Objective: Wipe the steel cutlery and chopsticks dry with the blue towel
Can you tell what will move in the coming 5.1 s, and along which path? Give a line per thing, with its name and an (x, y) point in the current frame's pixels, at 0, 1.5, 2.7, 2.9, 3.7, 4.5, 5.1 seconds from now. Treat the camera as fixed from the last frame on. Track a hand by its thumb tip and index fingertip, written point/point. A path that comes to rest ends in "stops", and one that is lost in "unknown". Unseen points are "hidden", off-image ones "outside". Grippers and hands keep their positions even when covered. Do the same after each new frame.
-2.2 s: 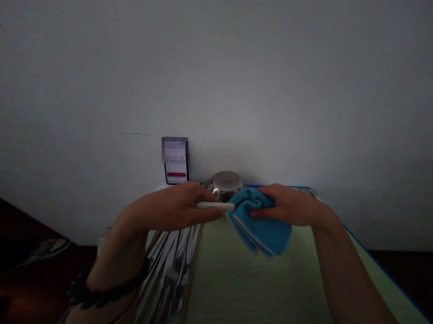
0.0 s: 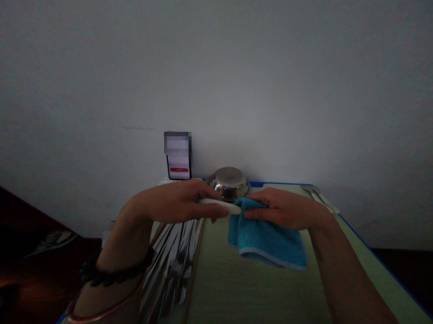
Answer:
blue towel: (267, 236) (267, 217) (258, 211) (253, 206) (253, 217) (259, 223) (260, 227)
white-handled steel fork: (235, 210) (227, 206) (221, 221) (222, 214) (229, 189) (241, 188) (236, 196)
left hand: (229, 211)/(222, 221) (226, 212)/(214, 224) (231, 196)/(223, 209) (228, 192)/(222, 202) (223, 176)/(209, 186) (226, 176)/(223, 184) (232, 200)/(226, 213)
right hand: (245, 218)/(243, 222) (250, 198)/(250, 201) (243, 190)/(252, 198) (244, 184)/(255, 201) (236, 185)/(239, 199) (241, 201)/(240, 201) (238, 204)/(235, 207)

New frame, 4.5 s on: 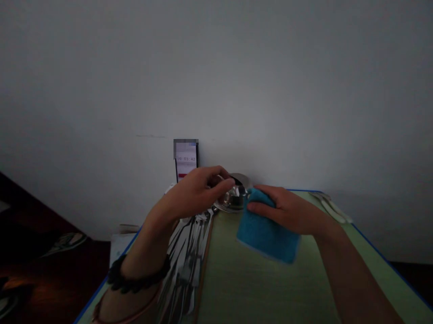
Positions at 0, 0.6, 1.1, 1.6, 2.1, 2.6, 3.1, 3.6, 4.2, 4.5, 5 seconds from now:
blue towel: (267, 229) (268, 233) (265, 232) (264, 234) (266, 236) (268, 238) (272, 242) (269, 241) (269, 239) (273, 237) (268, 236)
white-handled steel fork: (249, 194) (244, 202) (244, 199) (243, 198) (243, 201) (244, 203) (243, 207) (244, 206) (243, 206) (246, 207) (243, 203)
left hand: (234, 183)/(231, 190) (240, 207)/(234, 219) (242, 204)/(235, 221) (242, 205)/(235, 222) (241, 214)/(237, 227) (240, 209)/(233, 225) (230, 208)/(218, 221) (243, 211)/(230, 227) (236, 206)/(225, 220) (233, 215)/(226, 227) (242, 215)/(232, 229)
right hand: (249, 207)/(248, 207) (246, 211)/(243, 213) (244, 208)/(235, 206) (247, 210)/(242, 211) (244, 211)/(242, 215) (244, 213)/(243, 215) (249, 220)/(248, 217) (247, 217)/(250, 222) (248, 219)/(250, 218) (251, 219)/(248, 216) (247, 213)/(248, 219)

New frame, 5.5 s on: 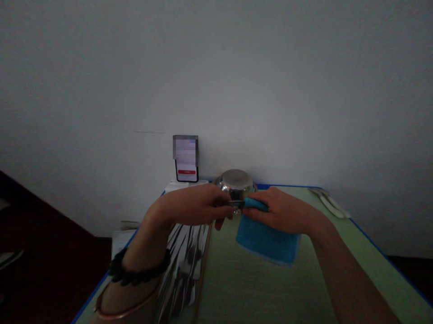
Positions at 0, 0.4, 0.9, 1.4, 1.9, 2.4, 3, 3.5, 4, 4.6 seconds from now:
left hand: (236, 213)/(226, 225) (241, 210)/(234, 225) (237, 205)/(227, 220) (242, 207)/(234, 220) (238, 206)/(232, 221) (233, 202)/(225, 215) (241, 204)/(233, 219) (238, 204)/(228, 216) (240, 207)/(233, 218) (238, 202)/(228, 217)
right hand: (245, 213)/(246, 217) (246, 212)/(242, 214) (248, 210)/(247, 213) (247, 208)/(243, 208) (244, 210)/(240, 210) (246, 215)/(246, 212) (246, 206)/(239, 204) (247, 209)/(241, 209) (244, 210)/(239, 207) (247, 211)/(243, 208)

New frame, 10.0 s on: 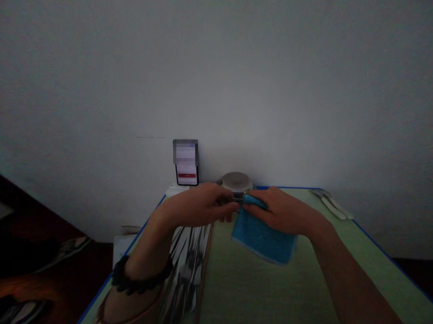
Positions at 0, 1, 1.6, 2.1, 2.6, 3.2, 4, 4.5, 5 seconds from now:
left hand: (240, 207)/(236, 216) (239, 200)/(229, 215) (240, 213)/(235, 221) (240, 216)/(242, 198) (238, 206)/(239, 199) (239, 200)/(235, 209) (242, 206)/(238, 214) (241, 206)/(236, 215) (236, 205)/(236, 210)

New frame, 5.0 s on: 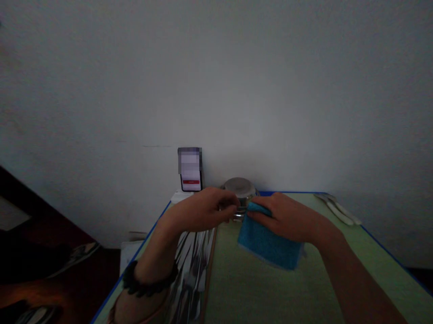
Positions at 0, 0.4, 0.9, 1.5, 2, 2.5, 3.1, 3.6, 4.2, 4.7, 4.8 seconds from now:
left hand: (240, 210)/(240, 216) (235, 211)/(237, 214) (235, 211)/(237, 214) (246, 212)/(241, 224) (242, 207)/(234, 220) (243, 209)/(238, 223) stops
right hand: (250, 215)/(247, 213) (250, 216)/(250, 214) (249, 214)/(249, 214) (249, 214)/(245, 214) (253, 219)/(253, 220) (249, 215)/(245, 215) (248, 219)/(248, 220) (249, 221)/(249, 222) stops

